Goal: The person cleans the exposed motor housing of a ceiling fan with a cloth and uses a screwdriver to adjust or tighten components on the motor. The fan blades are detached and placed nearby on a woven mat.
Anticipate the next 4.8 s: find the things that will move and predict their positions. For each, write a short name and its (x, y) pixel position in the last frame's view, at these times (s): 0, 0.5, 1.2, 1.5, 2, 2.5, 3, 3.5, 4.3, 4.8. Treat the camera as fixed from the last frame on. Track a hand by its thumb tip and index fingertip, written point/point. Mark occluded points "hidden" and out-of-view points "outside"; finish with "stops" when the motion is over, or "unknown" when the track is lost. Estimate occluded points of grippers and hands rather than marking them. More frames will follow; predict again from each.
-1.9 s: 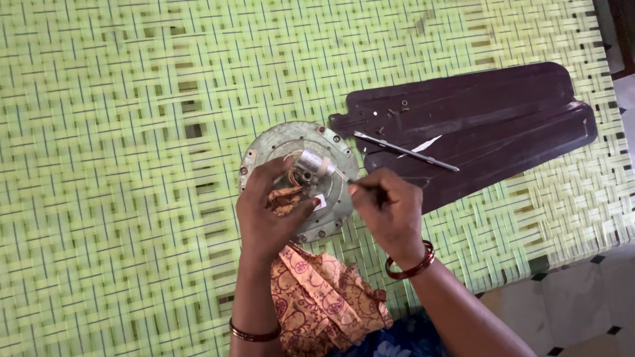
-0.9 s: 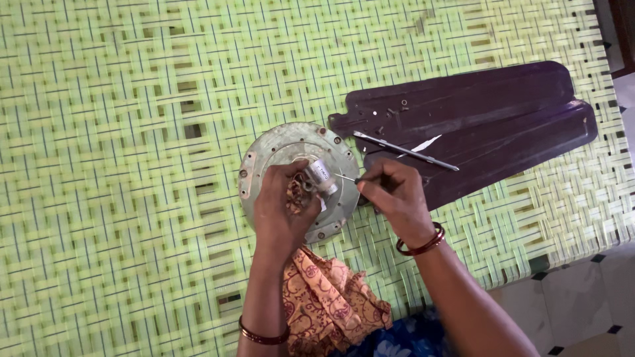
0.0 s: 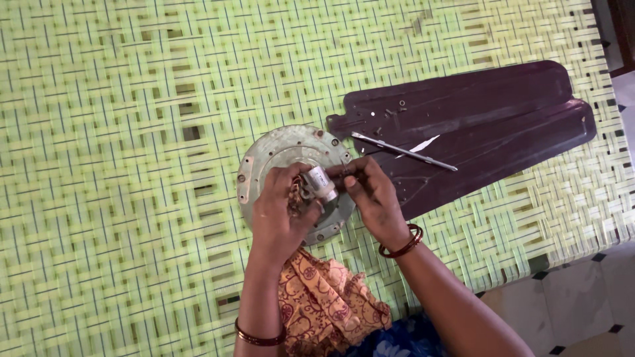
small black-handled screwdriver: (349, 175) (349, 175) (351, 173) (352, 172) (351, 179) (347, 180) (350, 177) (349, 179) (340, 185) (352, 181)
left hand: (319, 203)/(304, 164) (312, 204)/(294, 163) (313, 200)/(299, 169) (310, 202)/(293, 169) (314, 204)/(287, 186) (318, 204)/(277, 162) (316, 206)/(286, 157) (317, 205)/(288, 157) (308, 206)/(285, 152) (315, 200)/(283, 150)
right hand: (346, 176)/(345, 173) (356, 179)/(350, 167) (330, 194)/(330, 158) (351, 175)/(347, 165) (355, 179)/(349, 175) (353, 181)/(351, 174) (357, 179)/(355, 172) (356, 178)/(351, 173) (342, 184)/(341, 185) (346, 178)/(340, 178)

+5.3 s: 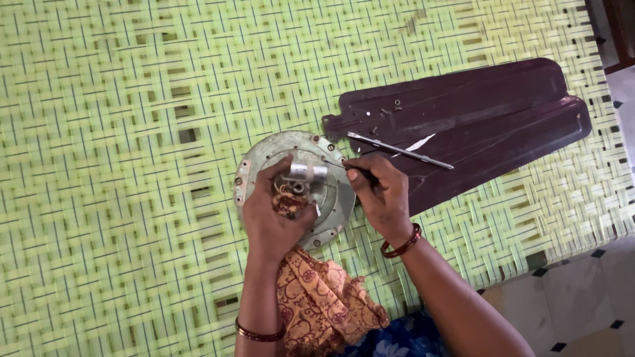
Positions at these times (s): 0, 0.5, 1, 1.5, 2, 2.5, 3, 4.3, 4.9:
small black-handled screwdriver: (355, 171) (360, 177) (354, 183) (357, 184) (350, 183) (357, 186) (352, 189) (335, 208) (338, 205)
left hand: (309, 205)/(286, 161) (283, 202)/(265, 163) (275, 197)/(276, 173) (321, 222)/(293, 174) (312, 206)/(289, 157) (304, 215)/(289, 170) (307, 215)/(290, 170) (304, 223)/(286, 180) (305, 222)/(287, 182)
right hand: (350, 171)/(347, 166) (358, 182)/(352, 176) (352, 187)/(346, 184) (355, 188)/(348, 186) (346, 187)/(342, 184) (353, 189)/(348, 187) (344, 194)/(341, 192) (326, 208)/(326, 199) (328, 203)/(332, 196)

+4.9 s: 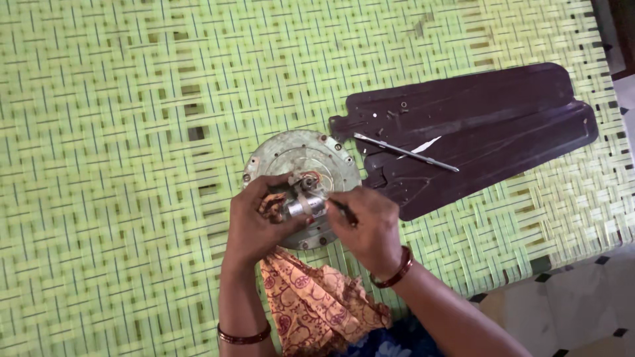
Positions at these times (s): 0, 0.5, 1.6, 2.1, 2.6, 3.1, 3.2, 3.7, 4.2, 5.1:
small black-handled screwdriver: (338, 205) (334, 202) (324, 209) (322, 210) (324, 207) (318, 232) (320, 229) (332, 218) (324, 235) (348, 181)
left hand: (306, 222)/(289, 182) (307, 221)/(289, 183) (308, 220)/(289, 184) (307, 219)/(287, 183) (309, 221)/(286, 181) (308, 222)/(286, 189) (309, 225)/(286, 189) (308, 225)/(284, 168) (306, 234)/(298, 177) (304, 205)/(283, 163)
right hand: (328, 203)/(332, 197) (327, 203)/(333, 196) (320, 219)/(325, 212) (321, 215)/(323, 213) (327, 214)/(331, 211) (314, 235)/(324, 241) (315, 231)/(324, 236) (320, 220)/(332, 228) (320, 236)/(330, 242) (350, 183)/(347, 177)

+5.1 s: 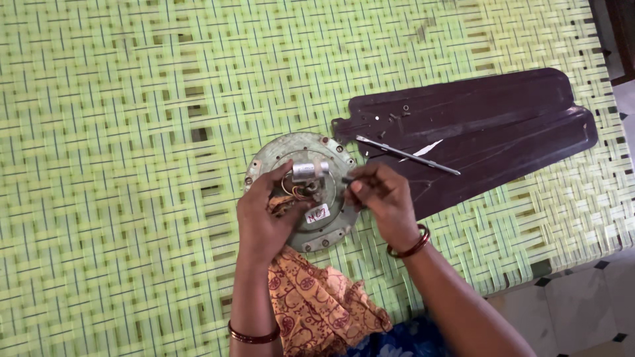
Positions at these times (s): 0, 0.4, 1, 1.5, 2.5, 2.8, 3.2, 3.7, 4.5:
small black-handled screwdriver: (353, 181) (348, 185) (343, 189) (349, 192) (361, 194) (358, 190) (357, 198) (355, 189) (350, 190)
left hand: (309, 205)/(289, 163) (318, 208)/(292, 170) (314, 209)/(300, 176) (311, 211)/(302, 181) (306, 208)/(303, 187) (309, 209)/(303, 187) (310, 209)/(302, 187) (312, 212)/(296, 185) (308, 208)/(293, 183)
right hand: (355, 184)/(352, 178) (352, 188)/(349, 180) (342, 194)/(338, 187) (349, 196)/(348, 188) (357, 191)/(354, 190) (353, 187)/(355, 186) (351, 196)/(355, 189) (360, 189)/(357, 183) (351, 192)/(348, 187)

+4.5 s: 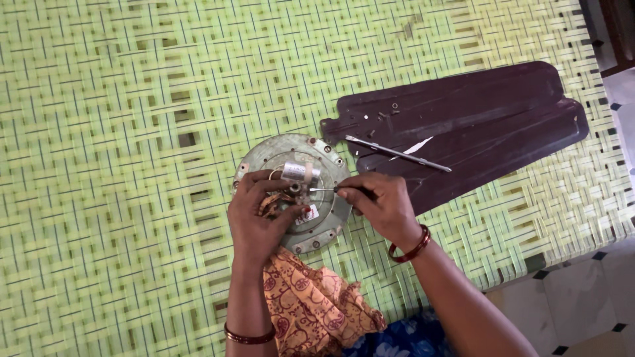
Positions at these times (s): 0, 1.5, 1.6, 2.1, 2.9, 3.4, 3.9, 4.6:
small black-handled screwdriver: (343, 189) (335, 198) (337, 196) (362, 188) (320, 207) (250, 193) (243, 190) hidden
orange patterned cloth: (314, 302) (313, 304) (314, 304) (315, 305) (313, 307) (317, 297) (335, 283) (336, 274)
left hand: (301, 209)/(286, 184) (303, 210)/(290, 184) (303, 211)/(290, 185) (302, 212)/(289, 185) (299, 206)/(288, 195) (228, 196)/(240, 197) (225, 194)/(233, 192) (319, 191)/(283, 158)
right hand: (344, 191)/(341, 187) (335, 199)/(331, 198) (338, 197)/(333, 194) (349, 192)/(353, 188) (320, 209)/(329, 203) (298, 281)/(311, 271) (328, 222)/(319, 205) (341, 196)/(342, 169)

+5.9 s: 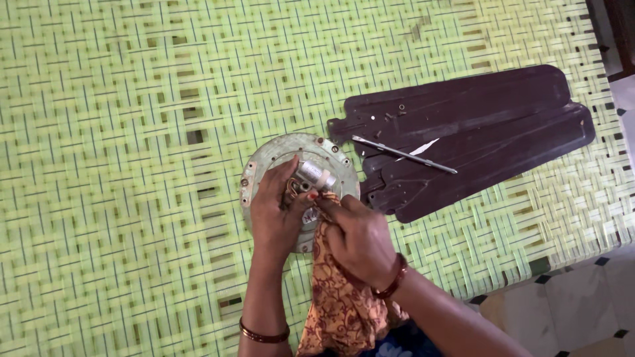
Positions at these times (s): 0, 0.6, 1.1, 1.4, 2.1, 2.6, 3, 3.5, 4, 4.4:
orange patterned cloth: (344, 288) (350, 287) (358, 278) (359, 276) (359, 269) (359, 257) (361, 269) (368, 261) (362, 280) (363, 274)
left hand: (317, 194)/(295, 158) (255, 177)/(242, 157) (321, 200)/(286, 166) (308, 197)/(289, 174) (309, 197)/(289, 168) (316, 211)/(305, 171) stops
right hand: (337, 222)/(322, 201) (345, 216)/(325, 205) (358, 200)/(343, 192) (362, 195)/(346, 183) (362, 191)/(349, 168) (349, 161)/(336, 150) (344, 188)/(334, 174) (373, 170)/(361, 151) (346, 202)/(339, 183) (348, 190)/(338, 169)

